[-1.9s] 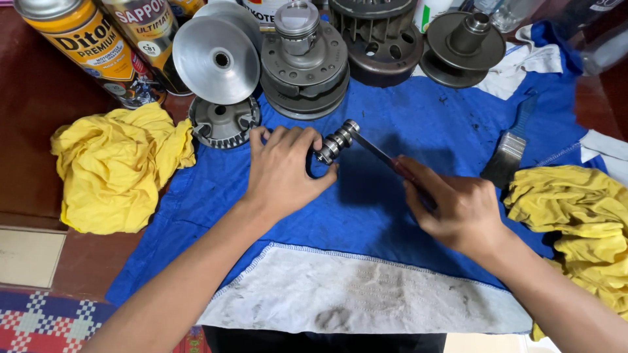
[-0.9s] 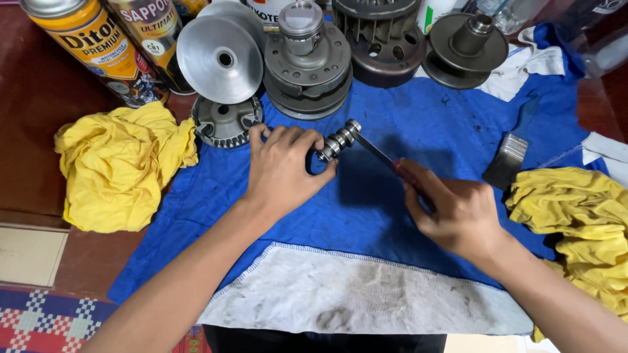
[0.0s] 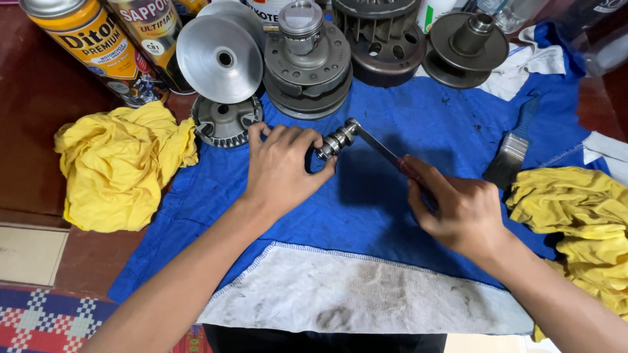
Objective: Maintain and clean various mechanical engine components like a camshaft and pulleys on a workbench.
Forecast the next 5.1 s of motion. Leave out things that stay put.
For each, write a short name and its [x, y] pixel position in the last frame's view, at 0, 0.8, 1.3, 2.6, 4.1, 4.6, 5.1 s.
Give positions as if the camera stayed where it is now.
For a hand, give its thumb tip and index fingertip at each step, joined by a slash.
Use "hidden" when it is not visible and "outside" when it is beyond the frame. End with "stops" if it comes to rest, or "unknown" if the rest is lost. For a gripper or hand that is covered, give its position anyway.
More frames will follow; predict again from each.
left hand: [331, 160]/[317, 145] [330, 150]/[319, 157] [324, 147]/[322, 143] [330, 161]/[319, 145] [331, 161]/[321, 145] [331, 159]/[321, 149] [325, 149]/[318, 149]

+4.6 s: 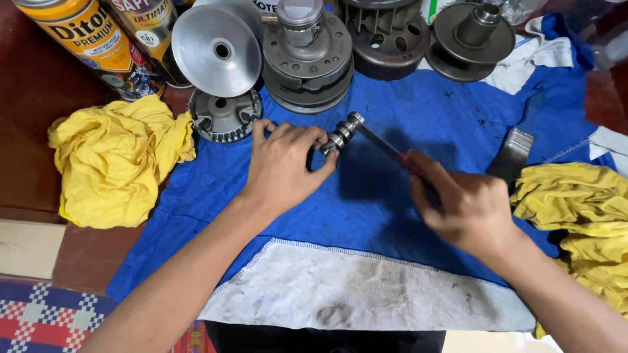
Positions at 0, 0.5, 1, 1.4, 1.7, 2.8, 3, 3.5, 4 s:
steel camshaft: [341, 134] [339, 129] [339, 133] [339, 135] [335, 131] [349, 153] [350, 156] [338, 141] [340, 135]
left hand: [332, 155]/[322, 145] [326, 145]/[319, 145] [322, 143]/[320, 134] [329, 154]/[320, 137] [327, 147]/[317, 134] [337, 167]/[323, 159] [341, 179]/[324, 164] [333, 161]/[315, 154] [329, 152]/[319, 145]

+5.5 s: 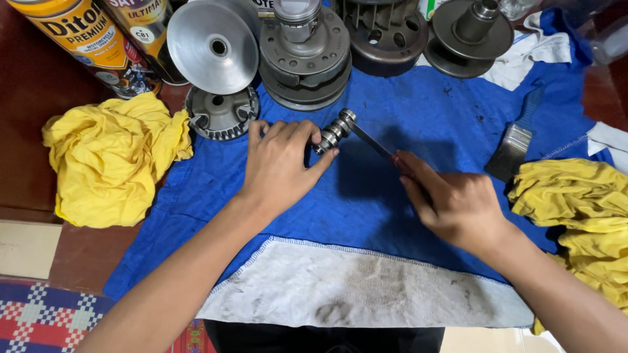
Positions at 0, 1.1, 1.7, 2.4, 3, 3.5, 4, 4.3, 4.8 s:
left hand: [332, 154]/[313, 143] [332, 155]/[316, 138] [328, 163]/[316, 144] [318, 159]/[316, 137] [330, 155]/[313, 150] [329, 161]/[313, 146] [322, 156]/[311, 135] [327, 148]/[312, 150] [320, 160]/[314, 135]
right hand: [408, 179]/[404, 157] [409, 174]/[403, 152] [415, 169]/[404, 149] [414, 180]/[410, 157] [420, 175]/[414, 154] stops

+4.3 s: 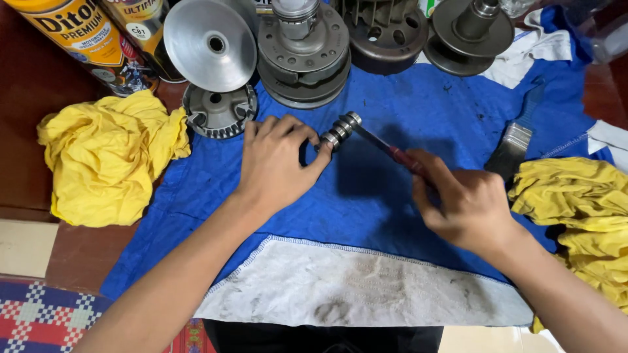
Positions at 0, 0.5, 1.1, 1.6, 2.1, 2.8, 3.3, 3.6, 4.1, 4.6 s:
left hand: [328, 146]/[312, 147] [321, 157]/[315, 132] [325, 145]/[309, 144] [318, 158]/[311, 134] [326, 146]/[307, 149] [322, 146]/[309, 152] [326, 156]/[311, 141] [327, 156]/[309, 145] [316, 153]/[316, 133] [329, 155]/[320, 147]

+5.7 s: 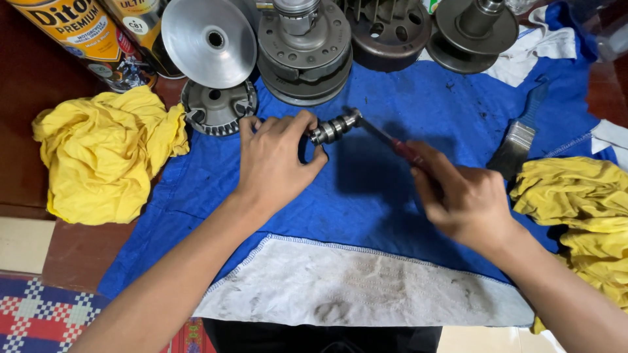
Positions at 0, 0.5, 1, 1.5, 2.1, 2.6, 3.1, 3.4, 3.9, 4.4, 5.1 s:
steel camshaft: [336, 127] [331, 125] [333, 125] [333, 126] [345, 145] [335, 125] [333, 121] [330, 116] [330, 116] [337, 125] [343, 135]
left hand: [316, 147]/[312, 128] [320, 148]/[310, 137] [319, 146]/[308, 135] [322, 147]/[311, 138] [325, 161]/[325, 148] [328, 150]/[315, 132] [328, 144]/[311, 128] [323, 136]/[307, 127] [321, 132]/[307, 128] [330, 151]/[319, 135] [330, 161]/[320, 138]
right hand: [423, 169]/[417, 137] [421, 171]/[413, 140] [421, 172]/[412, 144] [428, 172]/[423, 140] [412, 173]/[406, 154] [408, 174]/[402, 152] [411, 173]/[406, 150] [408, 174]/[403, 151] [409, 173]/[404, 150] [419, 170]/[419, 152] [411, 174]/[415, 169]

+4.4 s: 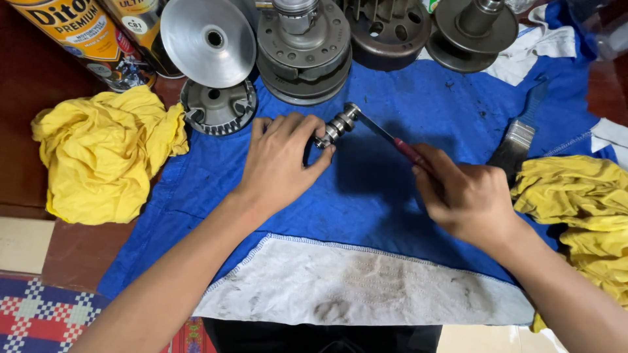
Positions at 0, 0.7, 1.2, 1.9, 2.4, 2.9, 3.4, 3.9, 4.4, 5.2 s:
steel camshaft: [338, 126] [344, 135] [342, 135] [347, 135] [345, 137] [344, 128] [347, 133] [346, 131] [345, 129] [348, 138]
knife with red handle: [396, 142] [391, 153] [394, 151] [392, 152] [395, 155] [403, 147] [405, 142] [407, 142] [401, 146] [398, 153]
left hand: [331, 151]/[319, 135] [331, 161]/[321, 138] [331, 161]/[323, 140] [334, 161]/[333, 150] [325, 153]/[316, 145] [331, 139]/[313, 138] [344, 149]/[316, 140] [343, 146]/[316, 142] [342, 145]/[315, 141] [327, 154]/[322, 137]
right hand: [419, 170]/[420, 152] [411, 174]/[415, 169] [412, 173]/[421, 169] [412, 177]/[421, 167] [418, 177]/[422, 165] [425, 168]/[421, 146] [429, 157]/[427, 139] [434, 160]/[430, 140] [426, 164]/[425, 144] [422, 170]/[420, 150]

